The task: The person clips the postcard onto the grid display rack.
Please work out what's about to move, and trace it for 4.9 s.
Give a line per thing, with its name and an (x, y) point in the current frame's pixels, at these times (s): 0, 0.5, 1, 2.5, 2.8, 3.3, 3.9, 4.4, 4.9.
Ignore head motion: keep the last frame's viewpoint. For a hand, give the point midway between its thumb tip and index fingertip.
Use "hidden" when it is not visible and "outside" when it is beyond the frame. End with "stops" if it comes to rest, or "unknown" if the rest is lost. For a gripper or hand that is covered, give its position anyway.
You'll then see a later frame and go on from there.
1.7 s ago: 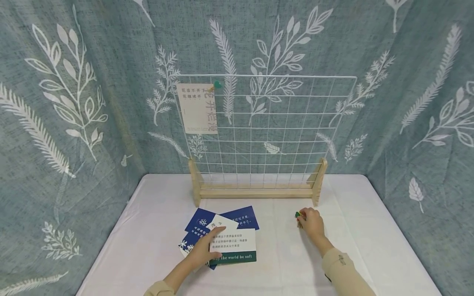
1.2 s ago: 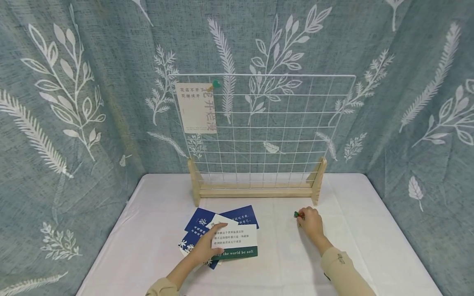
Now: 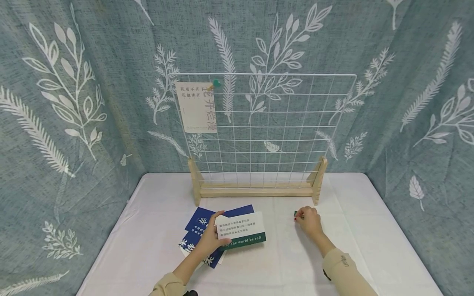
white postcard with green band: (241, 230) (243, 232) (244, 231) (242, 214) (242, 210) (245, 204) (248, 197) (248, 193) (248, 186)
wooden clip with red heart: (295, 218) (294, 217) (295, 214) (297, 214) (297, 214) (296, 212) (295, 213) (293, 210) (292, 202)
left hand: (221, 225) (224, 231) (224, 229) (221, 215) (222, 210) (224, 204) (226, 197) (227, 192) (227, 186)
right hand: (286, 216) (284, 215) (286, 210) (284, 212) (284, 211) (284, 208) (284, 208) (283, 205) (282, 198)

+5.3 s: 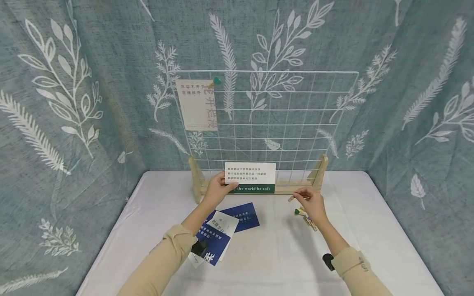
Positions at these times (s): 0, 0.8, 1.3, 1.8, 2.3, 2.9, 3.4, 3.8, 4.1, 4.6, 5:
white postcard with green band: (250, 178) (249, 167) (254, 156) (253, 142) (255, 130) (253, 113) (254, 104) (258, 99) (259, 97) (263, 96) (265, 96)
wooden clip with red heart: (293, 197) (292, 184) (288, 177) (284, 174) (283, 168) (280, 162) (280, 156) (287, 132) (298, 108) (307, 83) (302, 81)
left hand: (228, 177) (226, 168) (231, 158) (232, 145) (232, 134) (230, 117) (231, 110) (233, 105) (235, 103) (238, 102) (240, 102)
right hand: (284, 192) (283, 181) (281, 173) (275, 168) (273, 165) (272, 161) (271, 152) (279, 132) (290, 111) (299, 86) (295, 82)

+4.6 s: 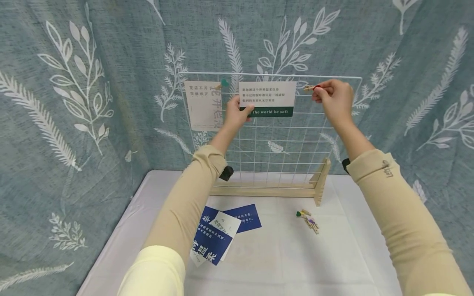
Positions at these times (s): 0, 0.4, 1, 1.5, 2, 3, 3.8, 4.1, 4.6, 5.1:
wooden clip with red heart: (310, 88) (306, 86) stops
left hand: (243, 104) (245, 104) (246, 103) (243, 103) (239, 105) (231, 110) (232, 114) (233, 119) (231, 129) (229, 143)
right hand: (303, 90) (299, 87) (294, 87) (294, 87) (297, 87) (304, 92) (301, 102) (301, 107) (300, 118) (295, 132)

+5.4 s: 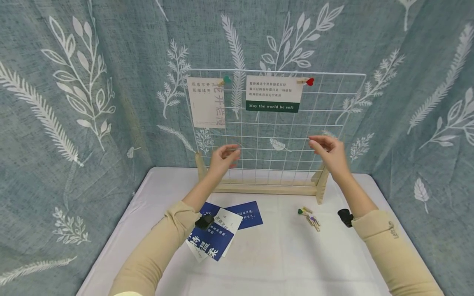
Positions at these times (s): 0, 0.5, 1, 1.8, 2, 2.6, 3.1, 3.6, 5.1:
left hand: (230, 149) (221, 162) (216, 182) (206, 197) (202, 201) (192, 215) (192, 223) (193, 230) (189, 228)
right hand: (298, 140) (294, 156) (292, 172) (293, 188) (294, 192) (302, 201) (307, 209) (309, 212) (308, 214)

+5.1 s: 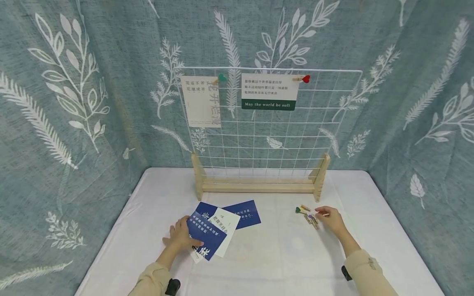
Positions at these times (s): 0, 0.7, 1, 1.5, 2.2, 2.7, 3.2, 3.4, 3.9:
blue postcard with large white characters: (203, 236) (203, 232) (204, 231) (209, 226) (217, 216) (225, 210) (231, 211) (233, 210) (239, 215)
left hand: (187, 228) (186, 221) (187, 218) (188, 218) (196, 210) (203, 206) (209, 205) (212, 207) (216, 208)
right hand: (305, 211) (302, 207) (301, 208) (298, 207) (293, 207) (290, 208) (288, 210) stops

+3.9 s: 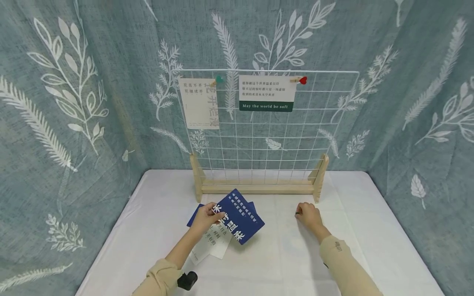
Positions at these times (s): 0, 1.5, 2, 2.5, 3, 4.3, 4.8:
blue postcard with large white characters: (238, 216) (249, 203) (253, 196) (258, 190) (264, 182) (283, 151) (290, 136)
wooden clip with green heart: (298, 214) (290, 189) (286, 185) (292, 178) (296, 174) (317, 152) (327, 136)
left hand: (215, 210) (230, 191) (234, 183) (240, 176) (246, 169) (264, 137) (271, 123)
right hand: (286, 213) (276, 187) (274, 183) (280, 177) (286, 171) (306, 149) (316, 134)

